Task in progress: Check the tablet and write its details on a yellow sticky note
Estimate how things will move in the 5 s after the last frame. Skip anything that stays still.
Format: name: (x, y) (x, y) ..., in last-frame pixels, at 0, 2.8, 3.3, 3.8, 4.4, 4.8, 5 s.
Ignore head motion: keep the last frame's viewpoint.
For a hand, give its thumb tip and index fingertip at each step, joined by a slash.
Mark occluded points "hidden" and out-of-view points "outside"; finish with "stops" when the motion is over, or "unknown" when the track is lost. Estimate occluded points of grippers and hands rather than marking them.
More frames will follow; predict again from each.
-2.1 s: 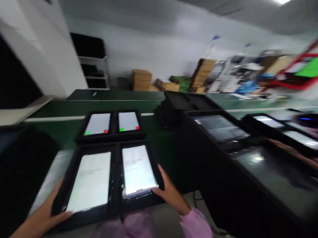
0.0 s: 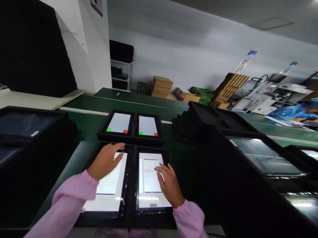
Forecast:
black tablet: (153, 180) hidden (200, 111) (202, 110) (206, 118) stops

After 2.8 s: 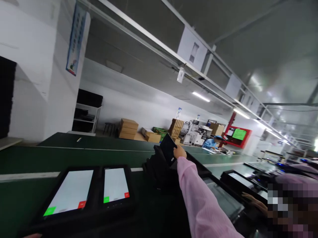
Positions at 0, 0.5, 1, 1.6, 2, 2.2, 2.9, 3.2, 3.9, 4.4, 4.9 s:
black tablet: hidden (170, 160) (171, 160) (176, 167) stops

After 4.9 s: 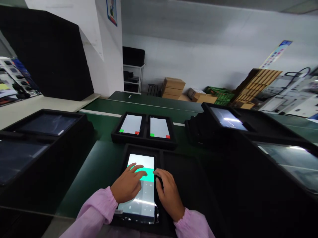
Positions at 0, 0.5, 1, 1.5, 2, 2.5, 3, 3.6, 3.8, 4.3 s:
left hand: (135, 183)/(148, 178) (136, 179)/(147, 171) (122, 178)/(131, 170) (117, 194)/(125, 180) (115, 192)/(120, 176) (120, 174)/(124, 164) (125, 173)/(131, 163) (121, 169)/(125, 159) (120, 169)/(124, 158) unknown
right hand: (158, 179)/(154, 174) (158, 180)/(152, 172) (148, 192)/(142, 181) (155, 184)/(149, 175) (152, 183)/(147, 174) (162, 175)/(160, 166) (161, 175)/(159, 166) (161, 176)/(157, 172) (161, 177)/(157, 173) (156, 184)/(149, 178)

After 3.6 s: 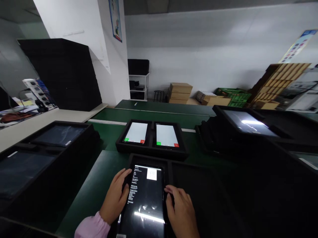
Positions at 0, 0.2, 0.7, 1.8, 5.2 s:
right hand: (170, 193)/(165, 188) (171, 195)/(165, 190) (165, 203)/(156, 195) (169, 202)/(163, 195) (170, 195)/(165, 192)

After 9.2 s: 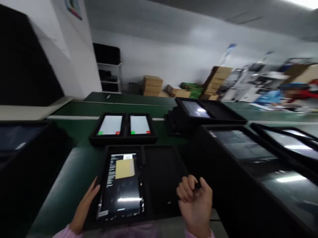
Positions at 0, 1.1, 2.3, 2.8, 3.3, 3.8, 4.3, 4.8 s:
yellow sticky note: (125, 169) (124, 180) (124, 186) stops
black pen: (197, 185) (150, 175) (139, 180) stops
left hand: (94, 184)/(97, 178) (117, 182)/(125, 169) (118, 181)/(125, 175) stops
right hand: (196, 175)/(193, 189) (138, 166)/(139, 161) (128, 175)/(130, 180) stops

